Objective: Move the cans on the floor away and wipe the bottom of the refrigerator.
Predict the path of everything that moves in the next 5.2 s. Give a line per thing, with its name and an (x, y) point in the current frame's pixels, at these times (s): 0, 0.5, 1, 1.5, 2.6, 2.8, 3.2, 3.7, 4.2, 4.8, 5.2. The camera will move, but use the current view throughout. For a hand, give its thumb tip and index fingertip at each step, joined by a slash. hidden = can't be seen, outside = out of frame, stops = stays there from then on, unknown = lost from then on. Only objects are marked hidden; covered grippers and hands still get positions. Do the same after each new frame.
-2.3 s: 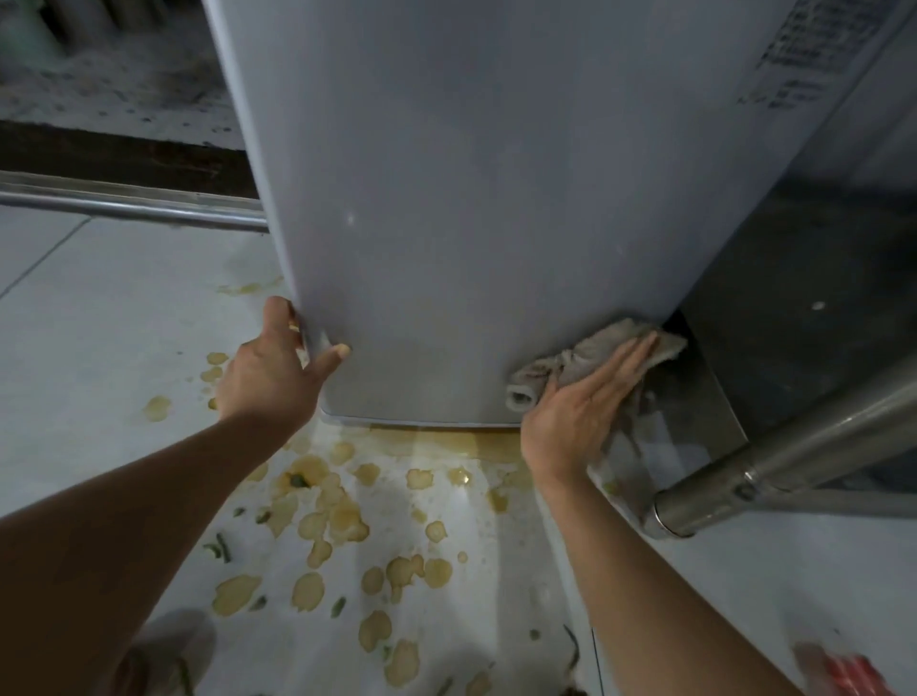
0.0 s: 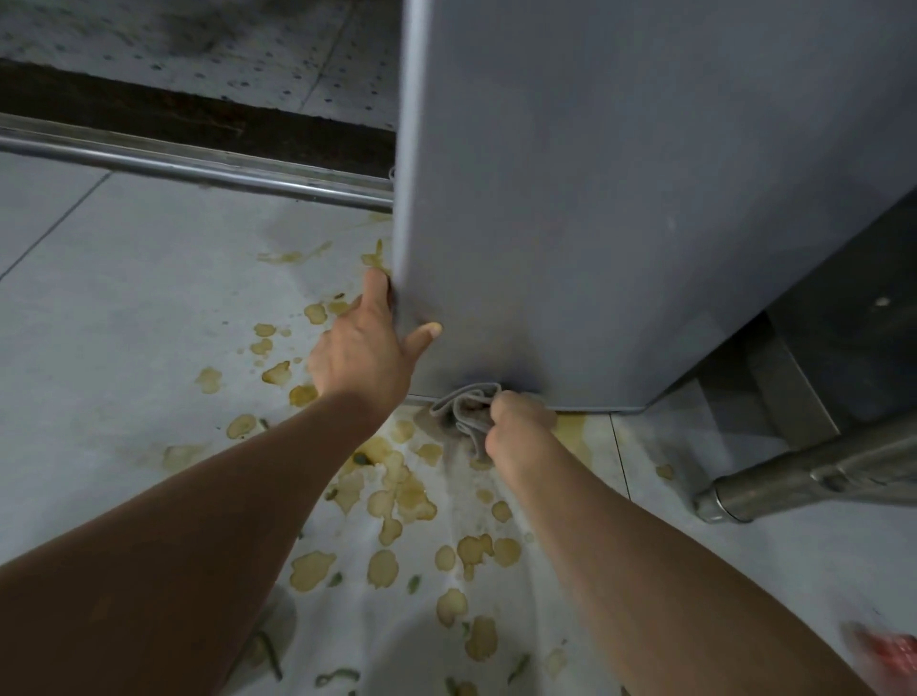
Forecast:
gray-brown cleaning cloth: (470, 413) (389, 408) (417, 429) (747, 287) hidden hidden outside outside outside (711, 336) (648, 397)
left hand: (432, 316)/(386, 304) (373, 342)/(393, 305) (327, 338)/(352, 306) (533, 171)/(573, 126) unknown
right hand: (528, 399)/(519, 403) (414, 398)/(425, 395) (417, 405)/(431, 392) (784, 239)/(805, 201) unknown

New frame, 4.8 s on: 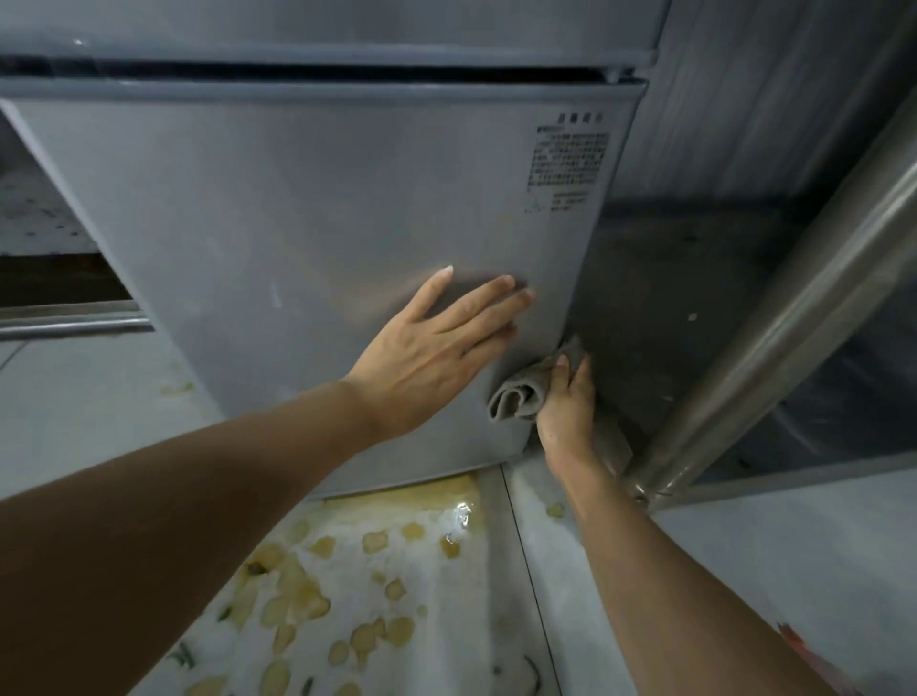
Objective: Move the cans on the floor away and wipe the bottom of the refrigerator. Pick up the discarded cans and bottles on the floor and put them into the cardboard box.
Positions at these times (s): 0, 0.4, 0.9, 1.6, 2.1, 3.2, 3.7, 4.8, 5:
gray-brown cleaning cloth: (530, 387) (512, 447) (516, 480) (460, 451) hidden hidden hidden hidden hidden
left hand: (462, 344)/(503, 313) (452, 408)/(500, 377) (428, 462)/(480, 430) (34, 634)/(257, 386) unknown
right hand: (563, 355)/(579, 342) (543, 419)/(552, 409) (540, 452)/(549, 454) (479, 337)/(505, 346) unknown

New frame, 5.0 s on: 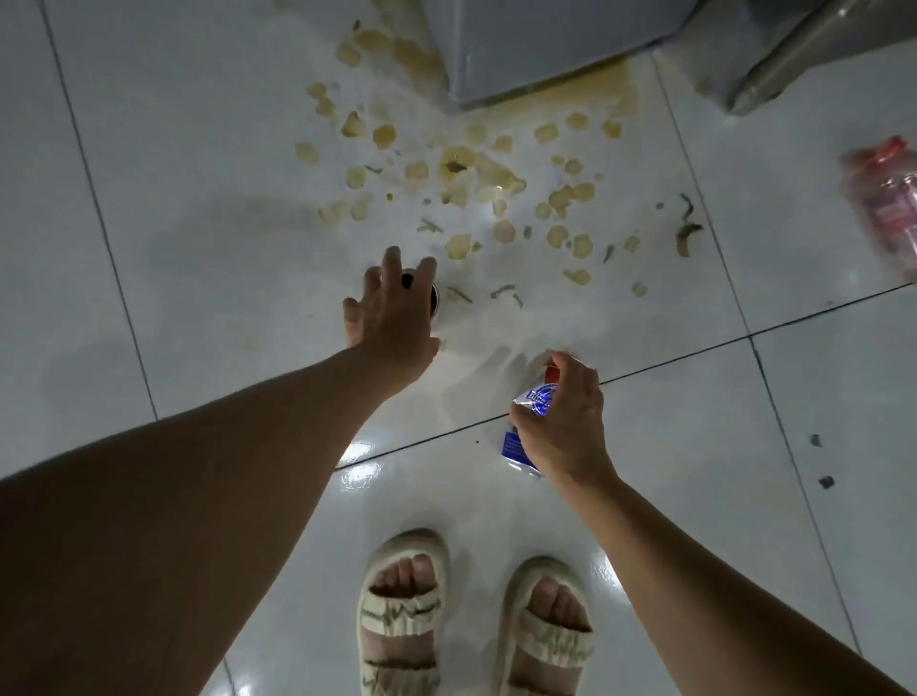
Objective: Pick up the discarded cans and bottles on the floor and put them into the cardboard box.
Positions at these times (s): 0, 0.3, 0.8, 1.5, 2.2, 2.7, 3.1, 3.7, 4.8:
white open-top can: (421, 297) (429, 307) (475, 344) (569, 299) hidden hidden hidden hidden hidden
crushed Pabst beer can: (533, 418) (541, 411) (537, 414) (603, 377) hidden hidden hidden hidden hidden
left hand: (436, 341)/(430, 263) (424, 336)/(432, 280) (469, 371)/(481, 310) (542, 340)/(564, 237) unknown
right hand: (519, 409)/(550, 357) (531, 414)/(571, 374) (535, 410)/(614, 397) (701, 389)/(712, 373) unknown

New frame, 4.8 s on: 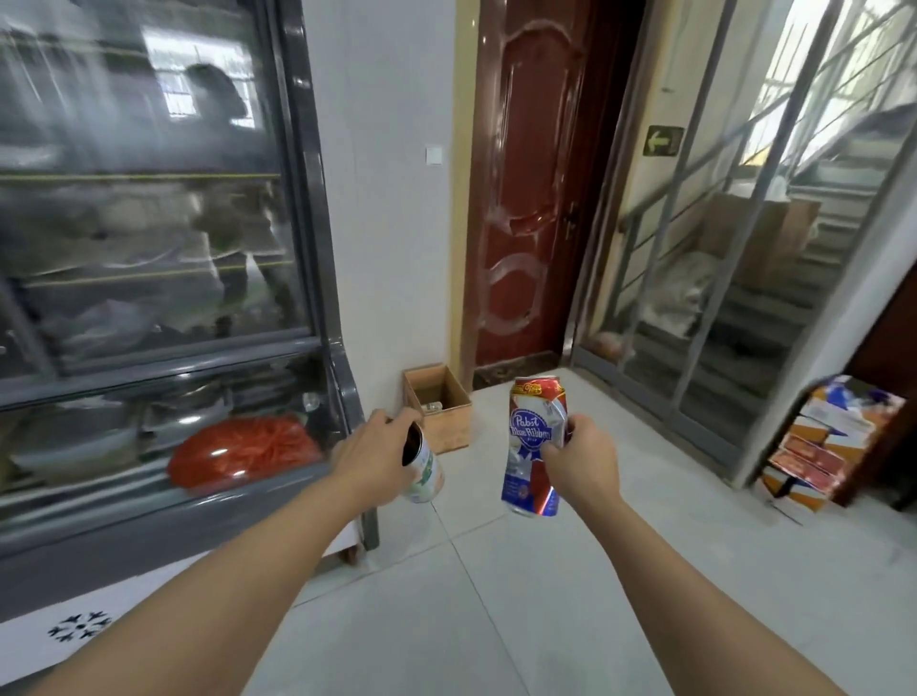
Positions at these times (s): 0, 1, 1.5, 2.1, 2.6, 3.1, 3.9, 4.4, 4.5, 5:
white open-top can: (420, 466) (462, 313) (451, 303) (435, 331) (436, 387) (435, 424) hidden hidden hidden (472, 307)
crushed Pabst beer can: (533, 446) (509, 301) (484, 290) (462, 322) (452, 383) (443, 419) stops
left hand: (411, 460)/(419, 410) (461, 301)/(458, 285) (453, 292)/(445, 281) (435, 319)/(427, 313) (439, 377)/(431, 368) (436, 415)/(429, 407) (437, 357)/(430, 352) (439, 311)/(428, 306) (443, 305)/(430, 301) (463, 292)/(442, 290)
right hand: (540, 437)/(557, 424) (510, 294)/(520, 289) (488, 282)/(492, 280) (462, 313)/(465, 313) (452, 375)/(454, 374) (445, 413)/(445, 413) (444, 360)/(446, 359) (449, 313)/(449, 310) (452, 309)/(453, 306) (469, 294)/(463, 290)

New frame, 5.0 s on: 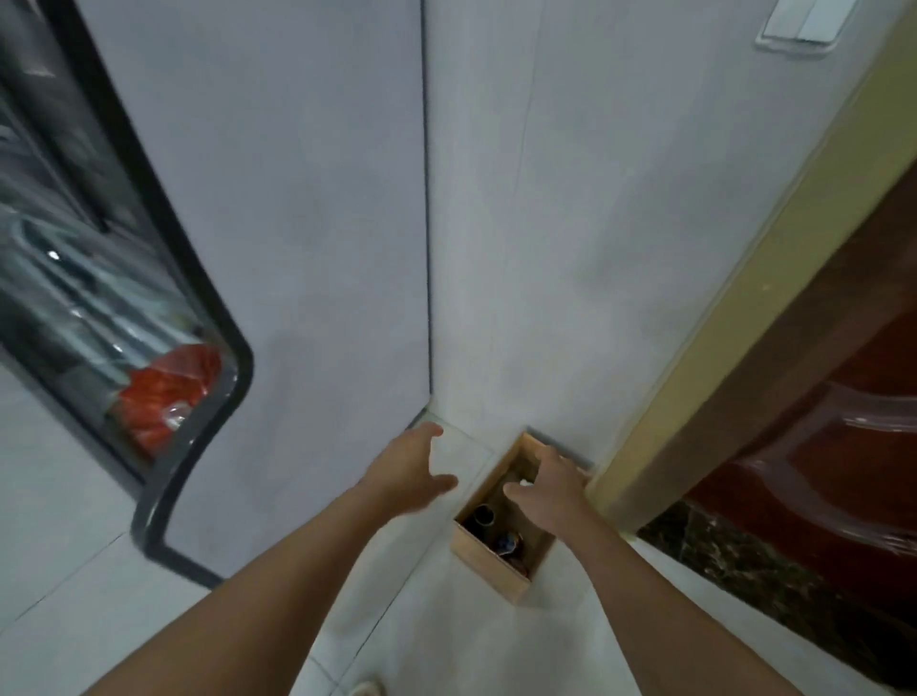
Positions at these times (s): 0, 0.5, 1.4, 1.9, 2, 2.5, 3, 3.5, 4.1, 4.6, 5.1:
left hand: (458, 474)/(439, 423) (116, 616)/(85, 548) unknown
right hand: (506, 482)/(535, 450) (213, 588)/(269, 525) outside outside outside outside outside outside outside outside outside

